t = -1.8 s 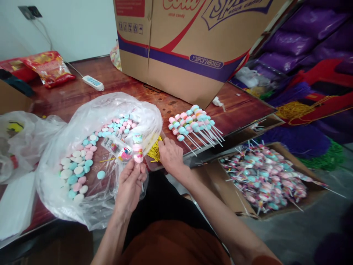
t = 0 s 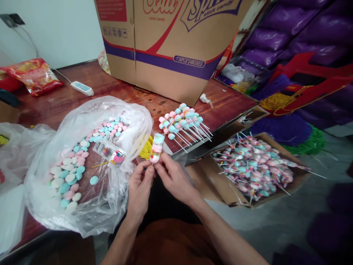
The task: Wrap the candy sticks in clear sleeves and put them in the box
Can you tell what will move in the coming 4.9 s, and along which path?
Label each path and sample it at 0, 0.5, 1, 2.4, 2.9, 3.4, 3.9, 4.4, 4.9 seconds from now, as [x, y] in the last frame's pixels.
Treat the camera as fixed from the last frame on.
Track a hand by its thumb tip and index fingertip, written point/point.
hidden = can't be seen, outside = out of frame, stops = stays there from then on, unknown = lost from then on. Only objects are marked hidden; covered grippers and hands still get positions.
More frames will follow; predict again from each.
wrapped marshmallow candy stick: [157, 149] [158, 147] [178, 189] hidden hidden hidden hidden hidden hidden
clear printed candy sleeve: hidden hidden hidden hidden [109, 152] [139, 158] [153, 161] [165, 162] [158, 159]
gold twist tie: [153, 165] [160, 160] hidden hidden hidden hidden hidden hidden hidden
left hand: [153, 164]/[153, 164] [160, 165]/[155, 164] [176, 159]/[177, 165] [127, 158]/[127, 156] [110, 153]/[111, 154] [141, 161]/[135, 155] [144, 157]/[146, 156] [157, 159]/[161, 157] [157, 156]/[155, 159]
right hand: [155, 165]/[158, 170] [163, 168]/[155, 168] [196, 170]/[193, 175] unknown

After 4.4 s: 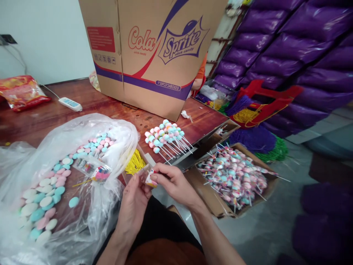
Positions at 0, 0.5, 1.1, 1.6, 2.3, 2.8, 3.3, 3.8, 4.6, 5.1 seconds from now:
pink and blue marshmallow candy stick: [152, 145] [152, 145] [151, 145] [152, 147] [150, 170] [142, 173] [136, 168] [130, 168] [130, 167] [127, 162]
clear printed candy sleeve: [147, 177] [141, 174] [127, 168] [116, 163] [121, 165] [124, 169] [126, 167] [121, 165] [126, 165] [125, 162]
left hand: [138, 174]/[144, 172] [140, 171]/[138, 174] [120, 164]/[119, 168] [109, 160]/[110, 163] [115, 161]/[115, 164] [121, 162]/[123, 166] [134, 167]/[131, 165] [125, 165]/[124, 166] [133, 169]/[132, 166] [135, 171]/[136, 168]
right hand: [150, 174]/[155, 184] [150, 171]/[150, 175] [157, 152]/[157, 156] [164, 158]/[161, 160] [173, 178]/[167, 177] [163, 180]/[157, 182] [154, 181]/[145, 180] [150, 185]/[140, 182] [144, 185]/[134, 179] [143, 184]/[137, 185]

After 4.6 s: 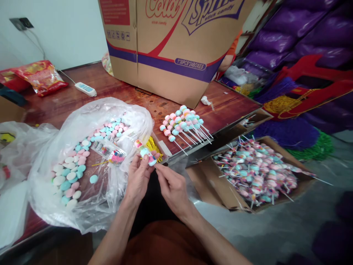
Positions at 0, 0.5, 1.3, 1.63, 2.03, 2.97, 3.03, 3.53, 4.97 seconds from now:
pink and blue marshmallow candy stick: [145, 153] [141, 148] [128, 154] [117, 164] [118, 157] [140, 149] [140, 149] [139, 152] [188, 194]
clear printed candy sleeve: [141, 150] [140, 147] [128, 154] [117, 164] [118, 157] [140, 149] [140, 149] [139, 152] [188, 194]
left hand: [148, 154]/[147, 152] [151, 157]/[151, 154] [144, 163]/[152, 163] [128, 181]/[134, 173] [124, 171]/[124, 176] [135, 165]/[134, 167] [136, 166]/[135, 167] [136, 167]/[135, 171] [175, 160]/[179, 163]
right hand: [160, 171]/[149, 165] [158, 170]/[152, 170] [152, 173]/[156, 186] [136, 174]/[139, 191] [152, 158]/[150, 161] [137, 165]/[139, 171] [138, 164]/[141, 171] [142, 166]/[144, 171] [197, 171]/[193, 177]

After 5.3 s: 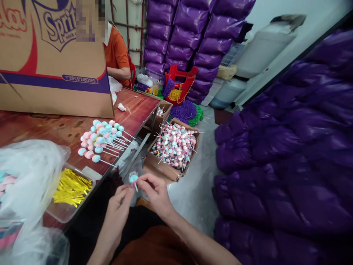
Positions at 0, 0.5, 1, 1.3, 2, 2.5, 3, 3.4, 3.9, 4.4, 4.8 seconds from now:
pink and blue marshmallow candy stick: [133, 177] [141, 165] [158, 156] hidden hidden hidden hidden hidden hidden hidden hidden
clear printed candy sleeve: [133, 177] [141, 165] [158, 156] hidden hidden hidden hidden hidden hidden hidden hidden
left hand: [136, 189]/[137, 191] [152, 176]/[151, 179] [128, 190]/[128, 186] [127, 195]/[126, 191] [133, 198]/[132, 196] [129, 199]/[128, 197] [129, 198]/[129, 197] [131, 200]/[131, 199] [134, 198]/[132, 198] [134, 200]/[134, 199] [131, 202]/[131, 201]
right hand: [137, 182]/[135, 188] [149, 180]/[145, 189] [160, 160]/[162, 158] [163, 162]/[165, 159] [167, 166]/[167, 162] [160, 141]/[173, 136] unknown

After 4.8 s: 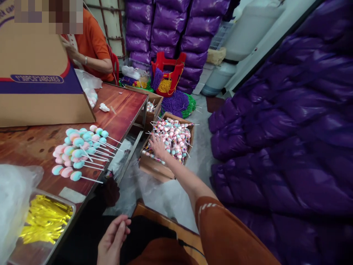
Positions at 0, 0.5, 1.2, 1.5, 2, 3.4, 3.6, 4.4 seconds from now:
left hand: [124, 222]/[125, 217] [126, 221]/[127, 216] [130, 215]/[130, 211] [133, 214]/[133, 210] [134, 212]/[133, 209] unknown
right hand: [153, 145]/[149, 141] [157, 151]/[156, 149] [180, 159]/[181, 157] [175, 161]/[174, 159] [182, 154]/[180, 155] [187, 139]/[189, 138] [188, 133]/[192, 132] unknown

